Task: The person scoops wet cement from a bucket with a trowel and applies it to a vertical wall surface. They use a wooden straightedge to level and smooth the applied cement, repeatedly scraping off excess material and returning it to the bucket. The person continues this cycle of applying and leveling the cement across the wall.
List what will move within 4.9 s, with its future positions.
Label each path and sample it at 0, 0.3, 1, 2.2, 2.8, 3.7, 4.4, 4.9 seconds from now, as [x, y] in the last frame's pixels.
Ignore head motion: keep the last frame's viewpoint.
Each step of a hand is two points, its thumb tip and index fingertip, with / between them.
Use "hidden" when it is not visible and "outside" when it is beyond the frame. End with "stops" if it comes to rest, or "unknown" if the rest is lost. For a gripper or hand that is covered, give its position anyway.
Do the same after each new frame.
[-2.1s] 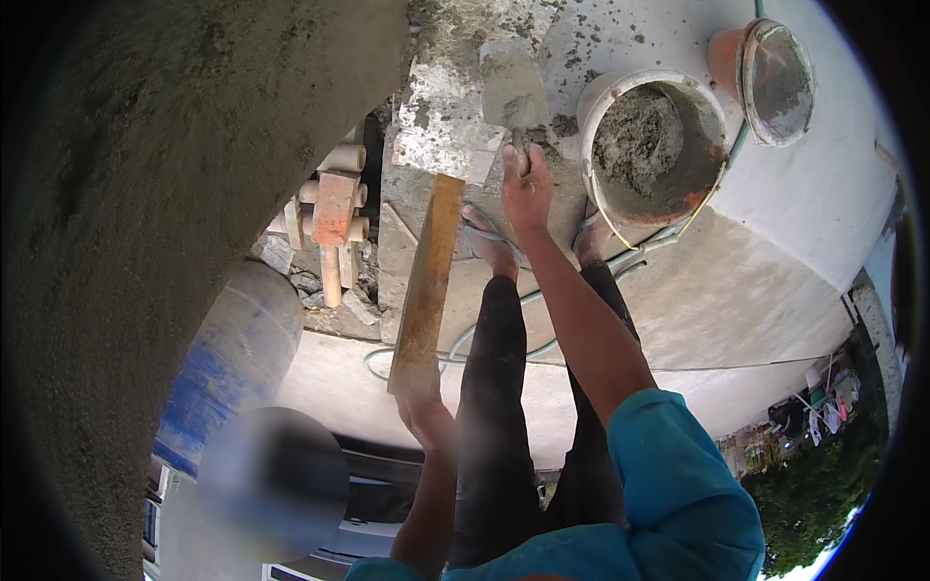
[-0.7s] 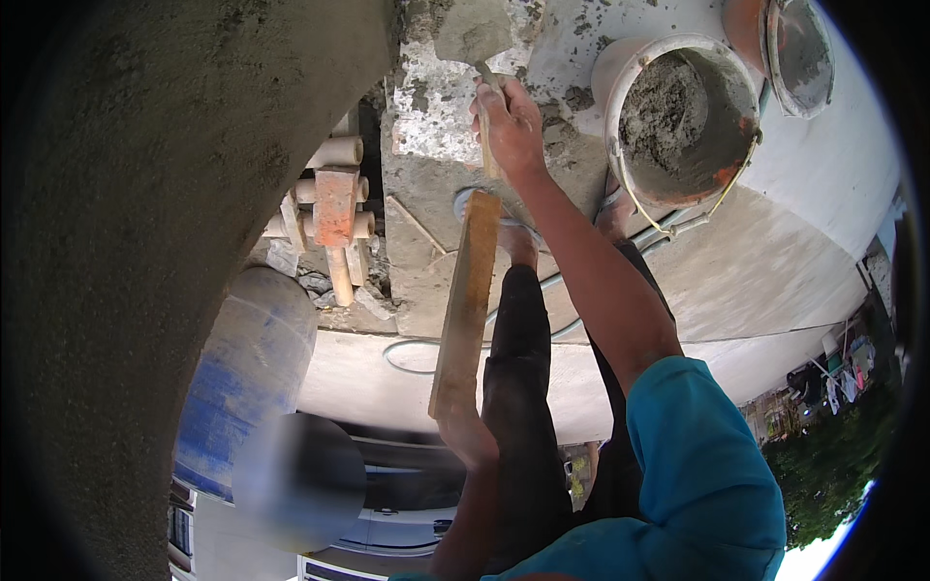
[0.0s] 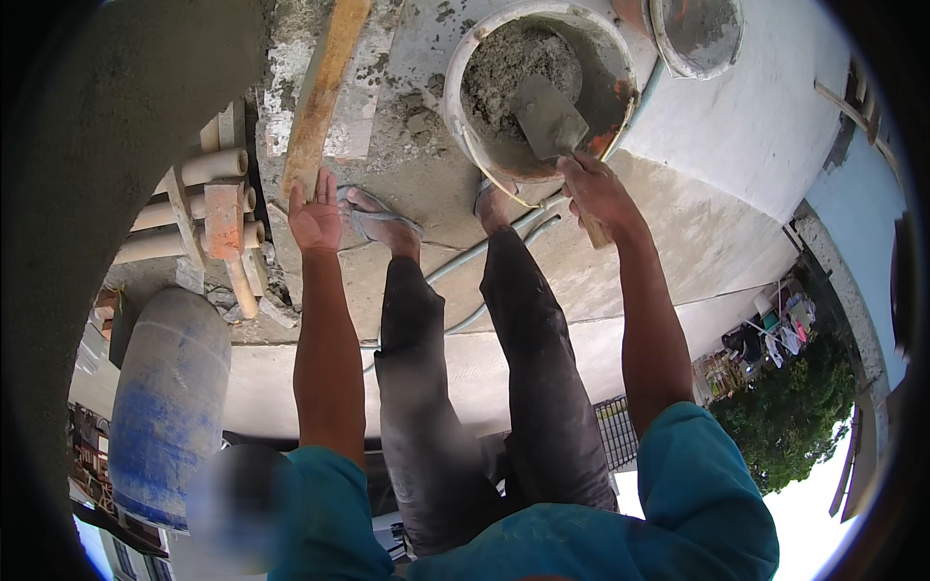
steel trowel with wooden handle: [561, 142] [555, 137] [598, 74] [544, 124] [396, 375] [301, 546] [290, 575] [289, 502]
large cement bucket with yellow handle: [539, 90] [539, 90] [548, 96] [546, 101] [389, 384] [298, 577] [281, 560] [278, 517]
left hand: [292, 184]/[300, 169] [294, 177]/[299, 180] [474, 121]/[447, 100] [552, 183]/[560, 186] [395, 372]/[408, 374] [289, 551]/[293, 552] [283, 579]/[285, 575] [318, 527]/[322, 508]
right hand: [555, 164]/[557, 164] [567, 176]/[574, 166] [592, 121]/[596, 107] [648, 212]/[640, 207] [638, 304]/[639, 313] [380, 260]/[394, 242] [245, 503]/[231, 463] [264, 493]/[264, 487]

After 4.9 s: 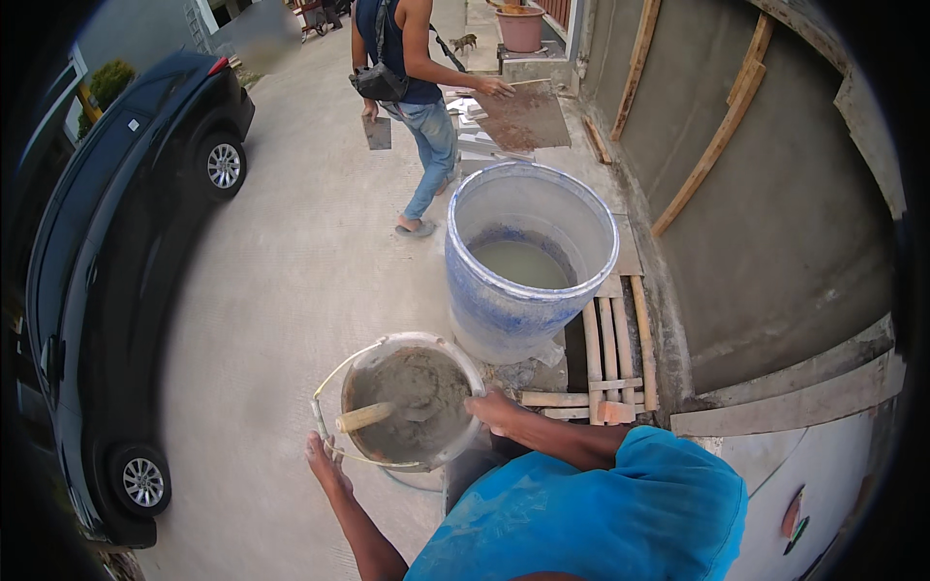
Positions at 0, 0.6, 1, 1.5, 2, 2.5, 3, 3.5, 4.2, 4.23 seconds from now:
steel trowel with wooden handle: [387, 410] [361, 319] [387, 326] [378, 336] [389, 314] [383, 334] [388, 309] [392, 316] [385, 330] [382, 333]
large cement bucket with yellow handle: [413, 401] [397, 322] [419, 336] [414, 327] [402, 311] [414, 317] [411, 300] [404, 313] [413, 321] [410, 325]
left hand: [308, 432]/[312, 435] [329, 360]/[328, 341] [344, 361]/[333, 361] [335, 373]/[321, 359] [358, 349]/[348, 332] [353, 367]/[333, 357] [360, 343]/[349, 324] [363, 353]/[351, 337] [357, 361]/[340, 348] [358, 360]/[342, 346]
right hand: [466, 403]/[468, 403] [487, 328]/[488, 332] [546, 292]/[537, 299] [545, 295]/[537, 293] [439, 294]/[421, 290] [545, 298]/[539, 302] [536, 258]/[531, 263] [503, 251]/[501, 245] [538, 288]/[533, 289] [537, 282]/[532, 284]

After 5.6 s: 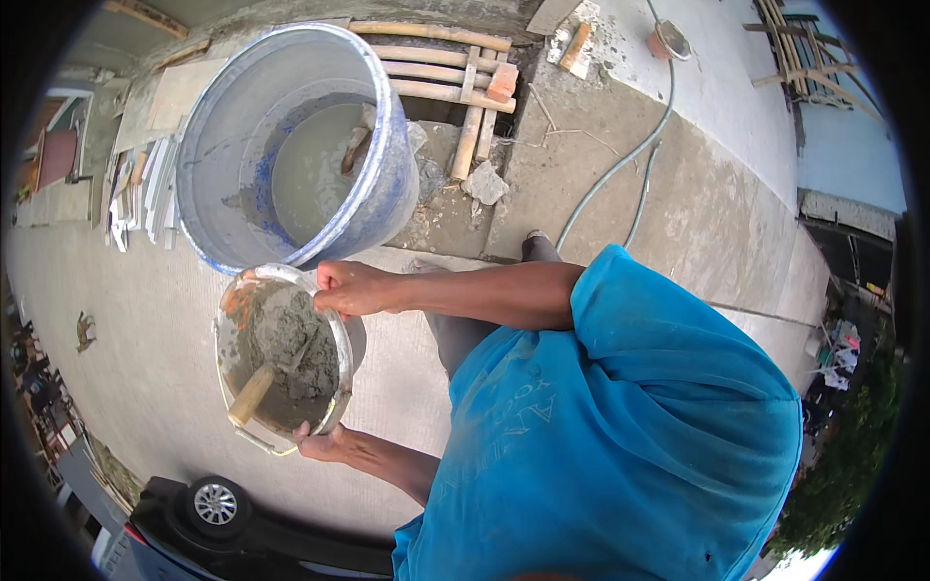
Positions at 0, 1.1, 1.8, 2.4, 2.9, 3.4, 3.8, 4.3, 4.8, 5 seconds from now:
steel trowel with wooden handle: [264, 378] [622, 76] [597, 38] [588, 35] [639, 42] [614, 34] [599, 42] [626, 41] [623, 37] [625, 46]
large cement bucket with yellow handle: [285, 350] [624, 109] [606, 55] [598, 52] [598, 52] [598, 52] [601, 47] [619, 53] stops
left hand: [300, 426]/[285, 413] [600, 105]/[586, 92] [599, 52]/[590, 51] [650, 103]/[647, 111] [623, 75]/[611, 77] [593, 56]/[576, 65] [577, 18]/[560, 28] [614, 28]/[597, 29] [610, 32]/[595, 33] [604, 30]/[586, 32]
right hand: [315, 307]/[324, 302] [687, 133]/[682, 137] [648, 64]/[644, 72] [592, 28]/[588, 42] [639, 42]/[642, 45] [622, 40]/[619, 39] [618, 47]/[619, 46] [634, 52]/[637, 49] [632, 50]/[634, 50] [642, 58]/[643, 55]

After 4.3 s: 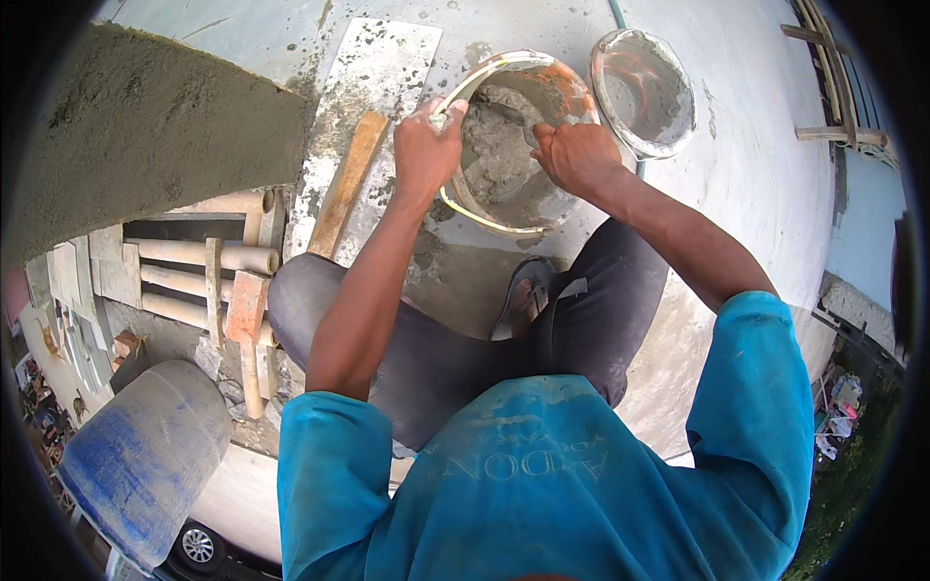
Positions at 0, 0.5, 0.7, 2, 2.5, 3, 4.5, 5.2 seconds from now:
steel trowel with wooden handle: [520, 119] [507, 114] [501, 154] [560, 105] [489, 239] [503, 169] [505, 141] [513, 210]
large cement bucket with yellow handle: [516, 142] [505, 153] [497, 154] [507, 155] [491, 167] [486, 168] [498, 153] [506, 162]
left hand: [465, 104]/[432, 110] [441, 132]/[414, 134] [420, 133]/[393, 139] [420, 131]/[401, 143] [389, 161]/[394, 168] [388, 162]/[400, 165] [410, 123]/[398, 132] [411, 141]/[406, 146]
right hand: [539, 154]/[553, 137] [532, 151]/[541, 144] [551, 184]/[556, 172] [579, 133]/[587, 119] [483, 236]/[494, 247] [537, 156]/[522, 161] [542, 166]/[539, 152] [512, 202]/[529, 224]

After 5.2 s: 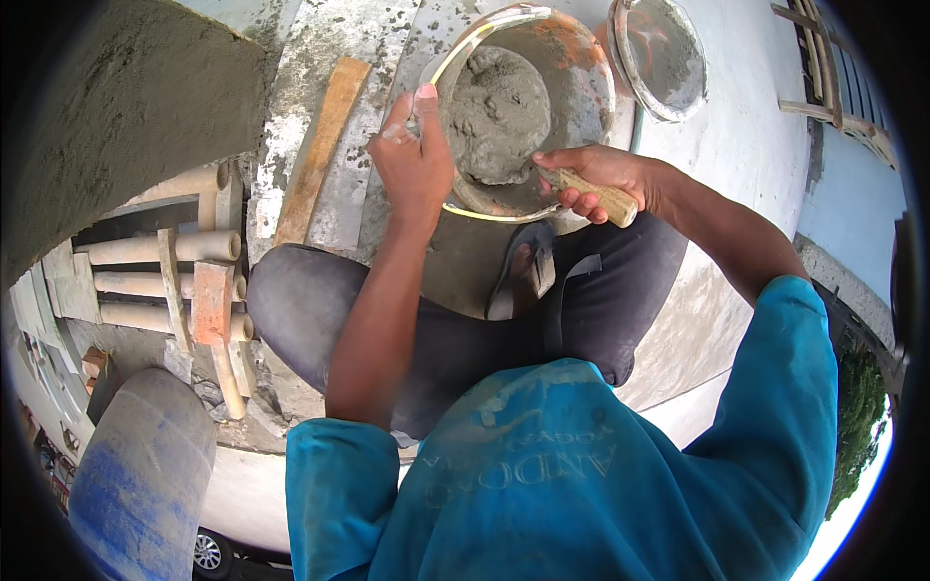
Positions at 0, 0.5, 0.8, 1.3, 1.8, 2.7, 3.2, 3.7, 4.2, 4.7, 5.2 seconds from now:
steel trowel with wooden handle: [539, 170] [553, 100] [547, 135] [547, 89] [562, 175] [598, 69] [569, 119] [566, 66] [544, 153] [591, 118] [567, 137]
large cement bucket with yellow handle: [520, 113] [512, 99] [509, 99] [521, 101] [516, 107] [531, 105] [528, 102] [555, 104] [541, 105] [529, 100] [534, 107]
left hand: [430, 83]/[410, 91] [414, 72]/[387, 83] [413, 74]/[388, 88] [423, 67]/[402, 72] [433, 79]/[423, 87] [442, 64]/[432, 73] [436, 58]/[415, 68] [460, 64]/[433, 67] [468, 68]/[462, 85] [453, 60]/[444, 73] [463, 57]/[452, 72]
right hand: [539, 160]/[557, 186] [564, 138]/[567, 113] [576, 163]/[572, 137] [595, 115]/[591, 94] [551, 160]/[564, 180] [605, 104]/[613, 91] [567, 117]/[575, 137] [581, 114]/[583, 98] [555, 165]/[561, 163] [597, 135]/[610, 136] [574, 168]/[587, 166]

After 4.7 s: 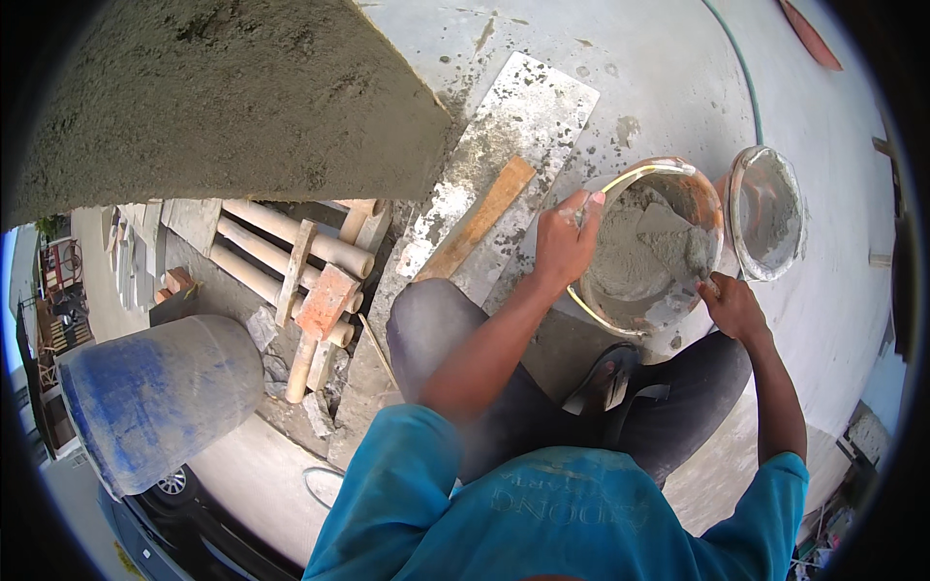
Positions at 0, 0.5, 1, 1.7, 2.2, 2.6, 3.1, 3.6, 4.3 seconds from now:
steel trowel with wooden handle: [693, 264] [669, 278] [655, 290] [660, 290] [703, 272] [671, 290] [659, 262] [617, 241] [353, 208]
large cement bucket with yellow handle: [645, 247] [646, 254] [656, 262] [670, 256] [675, 260] [669, 248] [637, 218] stops
left hand: [600, 197]/[591, 202] [608, 198]/[597, 204] [634, 208]/[622, 211] [625, 195]/[607, 192] [629, 202]/[611, 201] [613, 181]/[586, 177] [475, 254]/[470, 255] [341, 521]/[348, 515] [282, 494]/[293, 490]
right hand: [694, 281]/[705, 283] [667, 306]/[679, 306] [659, 295]/[665, 308] [665, 309]/[679, 308] [694, 294]/[699, 304] [678, 302]/[690, 323] [670, 302]/[674, 317] [552, 318]/[555, 314] [398, 217]/[369, 237]

